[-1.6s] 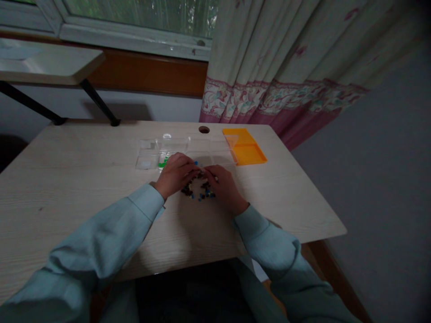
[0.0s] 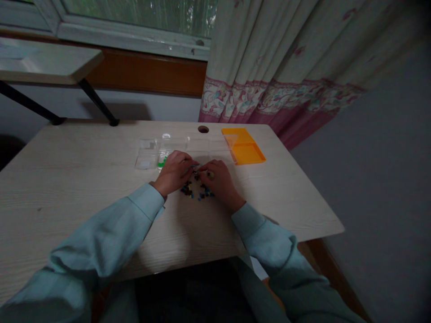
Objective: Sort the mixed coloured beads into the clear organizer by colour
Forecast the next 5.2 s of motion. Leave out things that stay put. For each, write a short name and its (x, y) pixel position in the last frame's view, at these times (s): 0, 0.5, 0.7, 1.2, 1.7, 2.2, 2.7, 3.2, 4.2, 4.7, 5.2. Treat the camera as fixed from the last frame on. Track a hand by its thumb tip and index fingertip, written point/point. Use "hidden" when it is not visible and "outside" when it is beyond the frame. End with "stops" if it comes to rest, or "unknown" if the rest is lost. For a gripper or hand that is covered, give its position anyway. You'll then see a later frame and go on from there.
right hand: (201, 173)/(199, 171) (201, 171)/(200, 171) (201, 171)/(201, 170) (202, 170)/(201, 170) (202, 170)/(200, 169) (201, 169)/(200, 169) (201, 169)/(200, 170) (202, 201)/(198, 186) (205, 192)/(201, 193) (207, 182)/(201, 182) (211, 177)/(207, 178)

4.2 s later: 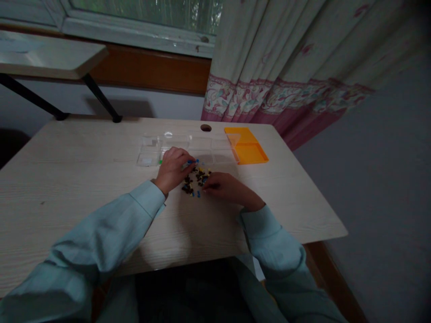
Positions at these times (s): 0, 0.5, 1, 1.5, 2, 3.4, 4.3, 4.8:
small blue bead: hidden hidden hidden hidden hidden (209, 169) (205, 170) (193, 162)
left hand: (195, 164)/(194, 161) (196, 164)/(194, 162) (196, 164)/(194, 162) (195, 164)/(195, 162) (195, 165)/(194, 163) (191, 162)/(195, 156) (201, 174)/(202, 171) (194, 162)/(191, 162)
right hand: (206, 191)/(202, 192) (209, 181)/(203, 180) (212, 176)/(209, 177) (215, 179)/(212, 179) (212, 179)/(209, 178) (210, 169)/(210, 169) (205, 171)/(204, 173) (213, 180)/(213, 179)

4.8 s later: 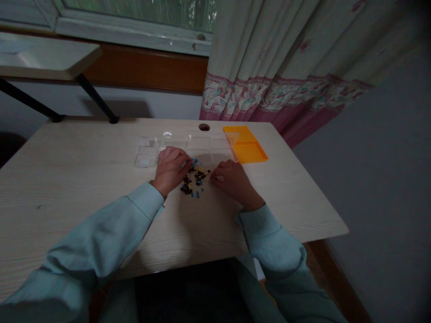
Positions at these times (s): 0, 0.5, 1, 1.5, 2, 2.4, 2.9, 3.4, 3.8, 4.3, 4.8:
small blue bead: hidden hidden (209, 172) (210, 167) (203, 169) (203, 168) (193, 165) (192, 161) hidden hidden hidden
left hand: (192, 162)/(190, 162) (191, 162)/(189, 160) (189, 160)/(189, 158) (196, 168)/(200, 160) (200, 173)/(201, 169) (199, 173)/(201, 170) (194, 163)/(193, 162) (191, 162)/(192, 160) (190, 162)/(193, 157) (197, 176)/(203, 170) (197, 173)/(199, 171)
right hand: (212, 180)/(212, 179) (214, 178)/(213, 178) (210, 174)/(211, 175) (211, 167)/(212, 169) (203, 170)/(205, 172) (205, 169)/(204, 170) (205, 183)/(203, 181) (204, 184)/(203, 183) (205, 183)/(204, 182) (206, 175)/(205, 176) (207, 174)/(205, 174)

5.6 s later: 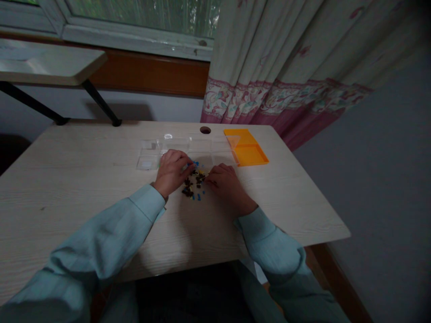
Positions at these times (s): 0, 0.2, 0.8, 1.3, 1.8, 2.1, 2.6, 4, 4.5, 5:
small blue bead: hidden hidden (207, 178) (205, 172) (196, 164) (194, 160) hidden hidden hidden hidden
left hand: (194, 166)/(192, 165) (190, 163)/(191, 160) (189, 163)/(194, 158) (200, 177)/(206, 172) (195, 168)/(197, 165) (192, 164)/(194, 161) (191, 165)/(198, 159) (196, 168)/(195, 166) (197, 169)/(196, 167) (193, 164)/(194, 163)
right hand: (207, 182)/(206, 183) (208, 181)/(206, 182) (208, 179)/(207, 179) (207, 176)/(206, 176) (206, 190)/(204, 188) (206, 191)/(204, 190) (211, 174)/(211, 175) (187, 201)/(186, 210) (205, 171)/(203, 179) (207, 183)/(203, 182)

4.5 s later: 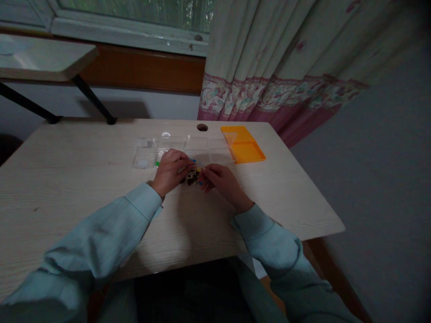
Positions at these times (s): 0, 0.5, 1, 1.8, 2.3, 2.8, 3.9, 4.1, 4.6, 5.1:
small blue bead: hidden hidden (202, 182) (202, 171) (200, 169) (198, 168) (202, 160) stops
left hand: (194, 167)/(193, 165) (190, 162)/(191, 160) (188, 160)/(190, 158) (194, 169)/(200, 164) (197, 174)/(200, 171) (196, 173)/(199, 170) (195, 172)/(196, 171) (193, 170)/(192, 170) (190, 163)/(188, 164) (190, 162)/(189, 163)
right hand: (202, 169)/(200, 177) (204, 181)/(201, 179) (206, 183)/(202, 183) (207, 173)/(204, 172) (202, 173)/(199, 170) (203, 172)/(198, 170) (207, 158)/(205, 157) (209, 159)/(206, 156) (201, 183)/(199, 180) (201, 180)/(198, 177)

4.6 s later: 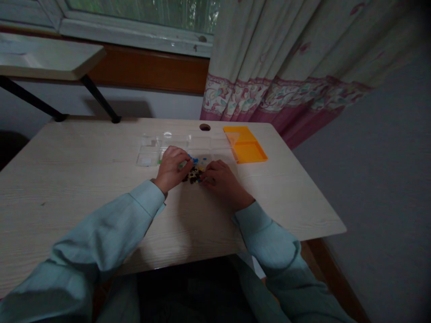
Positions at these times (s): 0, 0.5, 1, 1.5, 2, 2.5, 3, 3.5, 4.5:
left hand: (193, 162)/(191, 163) (193, 161)/(191, 163) (192, 160)/(194, 157) (190, 159)/(194, 155) (190, 159)/(194, 155) (190, 159)/(194, 154) (197, 168)/(203, 163) (197, 166)/(197, 164) (192, 158)/(191, 159)
right hand: (203, 183)/(201, 179) (203, 180)/(200, 176) (204, 179)/(203, 177) (205, 179)/(203, 178) (204, 180)/(203, 180) (205, 176)/(203, 176) (209, 167)/(208, 168) (207, 166)/(205, 166) (193, 181)/(189, 176)

